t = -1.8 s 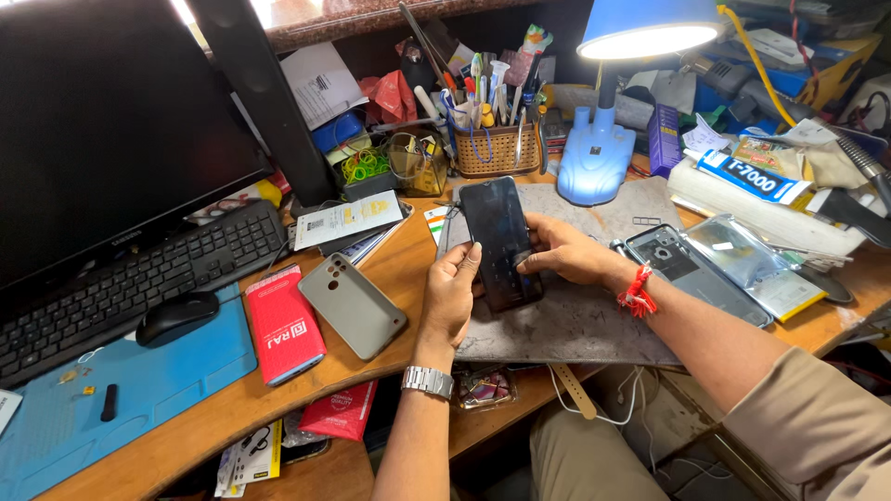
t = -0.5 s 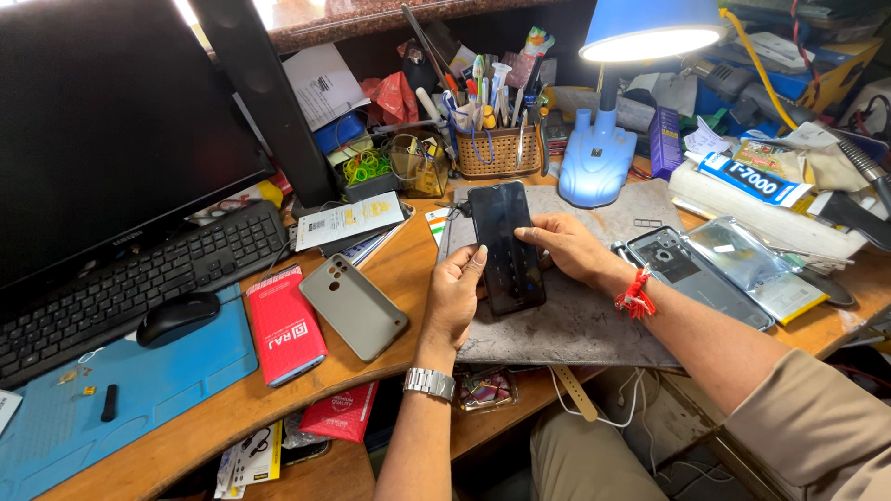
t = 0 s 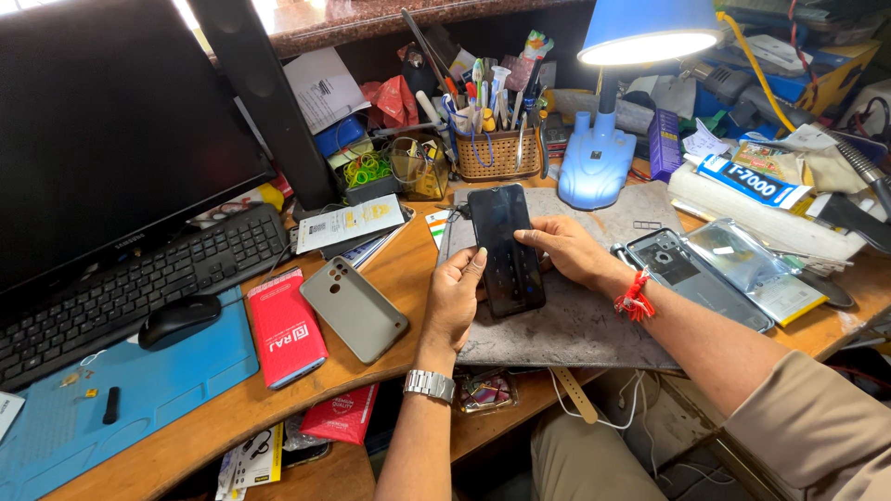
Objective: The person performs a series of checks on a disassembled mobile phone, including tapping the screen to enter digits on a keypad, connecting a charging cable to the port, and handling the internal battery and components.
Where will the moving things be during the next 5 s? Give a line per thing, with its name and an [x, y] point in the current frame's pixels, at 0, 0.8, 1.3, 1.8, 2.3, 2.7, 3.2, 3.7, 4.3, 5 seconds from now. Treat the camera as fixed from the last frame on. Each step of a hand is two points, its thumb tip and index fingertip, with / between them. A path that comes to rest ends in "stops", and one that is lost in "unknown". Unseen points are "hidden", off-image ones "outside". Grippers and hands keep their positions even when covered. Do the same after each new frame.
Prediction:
right hand: [520, 234]/[508, 246] [520, 234]/[507, 245] [520, 233]/[508, 246] [522, 228]/[513, 244] [520, 230]/[512, 239] [519, 234]/[513, 243] [521, 232]/[510, 240] [519, 234]/[511, 243] [516, 242]/[503, 238] [506, 263]/[511, 256]

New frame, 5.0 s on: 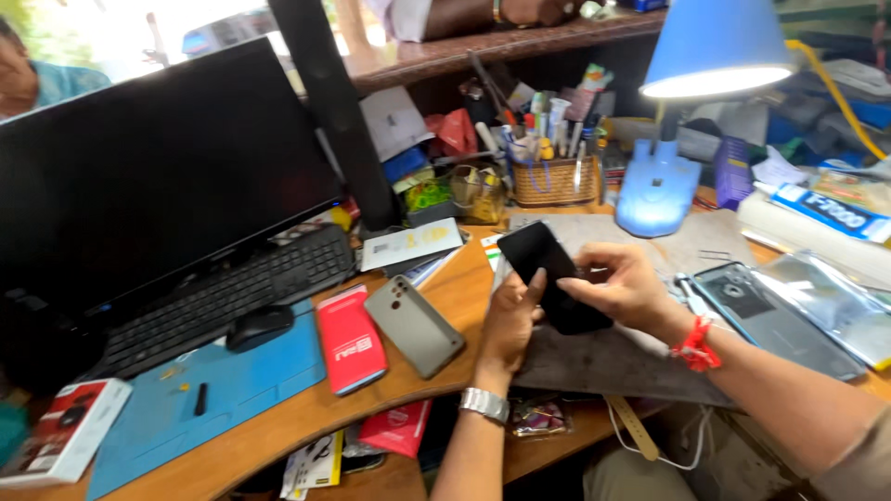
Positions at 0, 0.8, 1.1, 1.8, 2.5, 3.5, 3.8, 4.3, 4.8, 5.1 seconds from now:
black smartphone without back cover: [554, 277] [549, 279] [549, 281] [548, 274] [557, 272] [555, 276] [557, 275] [559, 281] [561, 297] [566, 296]
left hand: [544, 273]/[549, 278] [538, 276]/[550, 268] [540, 276]/[552, 270] [537, 270]/[549, 263] [530, 271]/[552, 274] [570, 286]/[556, 272] [568, 286]/[556, 273] [528, 251]/[515, 224] [569, 250]/[545, 261] [571, 253]/[548, 266]
right hand: [565, 286]/[570, 280] [579, 266]/[566, 269] [578, 265]/[570, 270] [584, 254]/[570, 259] [593, 258]/[583, 258] [584, 261]/[581, 267] [590, 260]/[578, 261] [566, 300]/[578, 288] [567, 311]/[571, 300] [588, 284]/[578, 286]

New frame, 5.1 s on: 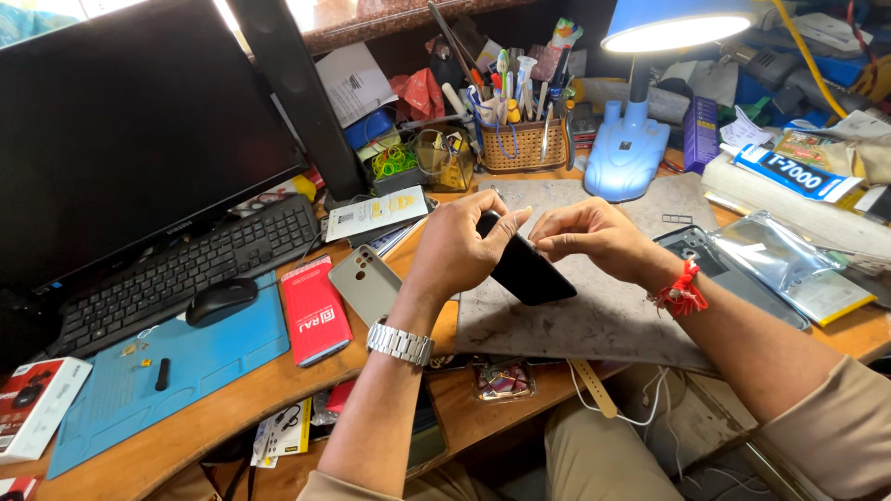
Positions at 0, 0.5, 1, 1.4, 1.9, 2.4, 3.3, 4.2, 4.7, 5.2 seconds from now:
black smartphone without back cover: [523, 260] [524, 262] [522, 255] [526, 242] [526, 242] [523, 244] [506, 233] [503, 256] [520, 261] [530, 263]
left hand: [525, 215]/[504, 229] [528, 217]/[504, 232] [534, 203]/[507, 215] [522, 147]/[511, 177] [467, 195]/[505, 197] [474, 210]/[500, 197] [492, 283]/[457, 247] [502, 263]/[478, 253] [495, 232]/[495, 243] [502, 237]/[500, 244]
right hand: [547, 247]/[538, 250] [545, 248]/[541, 253] [547, 237]/[530, 233] [552, 225]/[533, 222] [551, 217]/[534, 220] [547, 219]/[532, 225] [527, 250]/[526, 245] [524, 262]/[520, 247] [538, 260]/[527, 236] [542, 241]/[533, 247]

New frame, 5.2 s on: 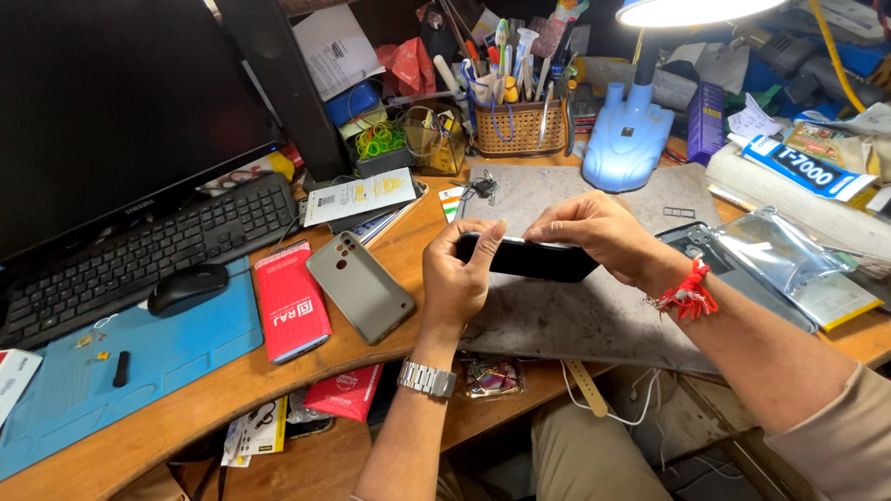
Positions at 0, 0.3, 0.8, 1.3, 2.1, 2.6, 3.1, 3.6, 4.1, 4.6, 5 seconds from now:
black smartphone without back cover: [528, 257] [529, 258] [528, 250] [514, 259] [523, 246] [519, 230] [522, 230] [522, 227] [530, 229] stops
left hand: [500, 229]/[496, 236] [506, 229]/[502, 236] [506, 208]/[497, 228] [474, 218]/[476, 248] [498, 195]/[481, 229] [509, 131]/[498, 144] [446, 183]/[475, 171] [457, 193]/[504, 180] [465, 207]/[509, 183] [466, 221]/[497, 187] [474, 225]/[492, 189]
right hand: [541, 234]/[531, 239] [539, 237]/[532, 242] [551, 209]/[534, 228] [559, 228]/[544, 228] [549, 224]/[540, 231] [545, 288]/[509, 210] [550, 202]/[522, 222] [546, 266]/[516, 222] [563, 191]/[546, 229] [546, 236]/[548, 235] [545, 256]/[541, 223]

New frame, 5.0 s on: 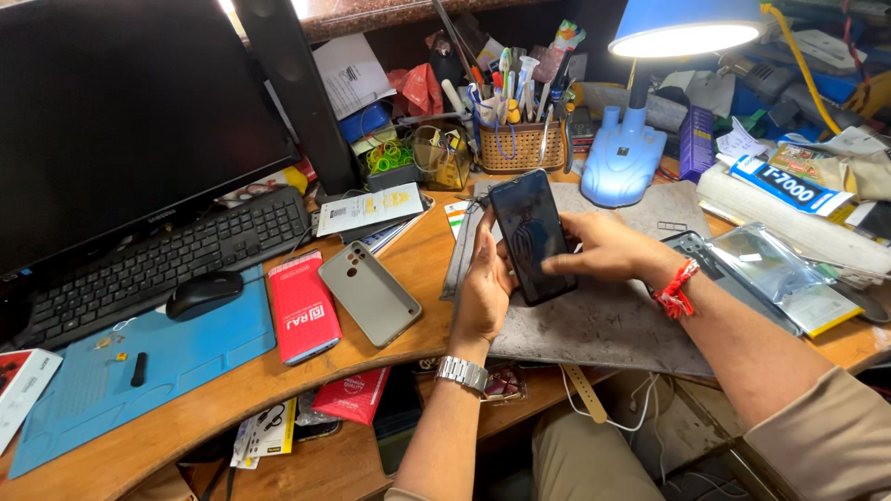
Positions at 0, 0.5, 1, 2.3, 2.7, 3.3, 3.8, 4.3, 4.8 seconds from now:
black smartphone without back cover: [533, 237] [539, 239] [535, 239] [527, 234] [612, 482] [604, 479] [498, 495] [514, 491] [547, 423]
left hand: [481, 232]/[497, 200] [486, 236]/[506, 204] [478, 234]/[497, 203] [437, 244]/[477, 216] [517, 250]/[514, 232] [516, 500]/[523, 435] [455, 472]/[526, 413] [384, 431]/[472, 369] [318, 331]/[383, 277]
right hand: [547, 264]/[543, 233] [577, 187]/[562, 223] [566, 203]/[560, 234] [556, 208]/[505, 240] [633, 498]/[593, 454] outside/[603, 472] outside outside [564, 479]/[529, 419]

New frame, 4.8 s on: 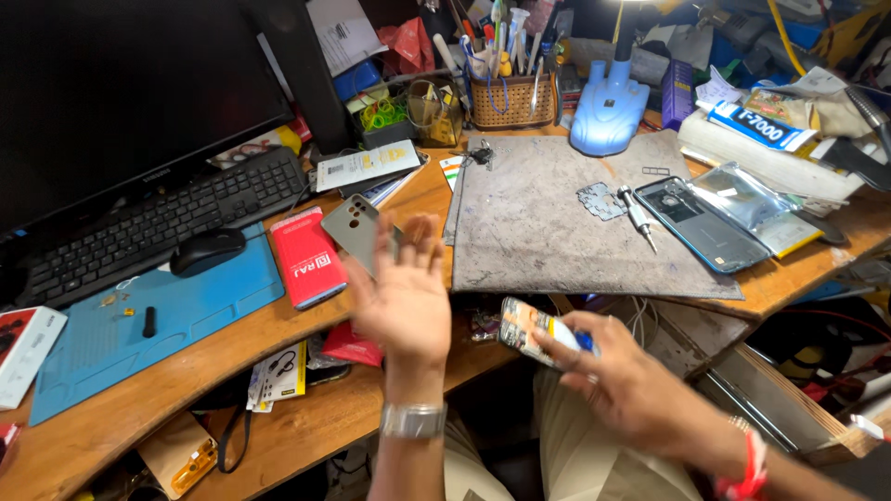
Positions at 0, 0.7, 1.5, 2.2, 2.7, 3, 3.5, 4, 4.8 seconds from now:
black smartphone without back cover: [550, 338] [548, 206] [531, 194] stops
left hand: [337, 263]/[394, 213] [473, 166]/[520, 169] [463, 148]/[516, 137] [471, 152]/[526, 136] [465, 157]/[522, 142] [461, 156]/[521, 139] stops
right hand: [567, 384]/[533, 336] [572, 179]/[529, 201] [546, 194]/[533, 173] [526, 200]/[548, 133] [513, 225]/[517, 155] [523, 212]/[533, 150] [514, 224]/[517, 154] [534, 195]/[542, 131] [537, 201]/[535, 141]

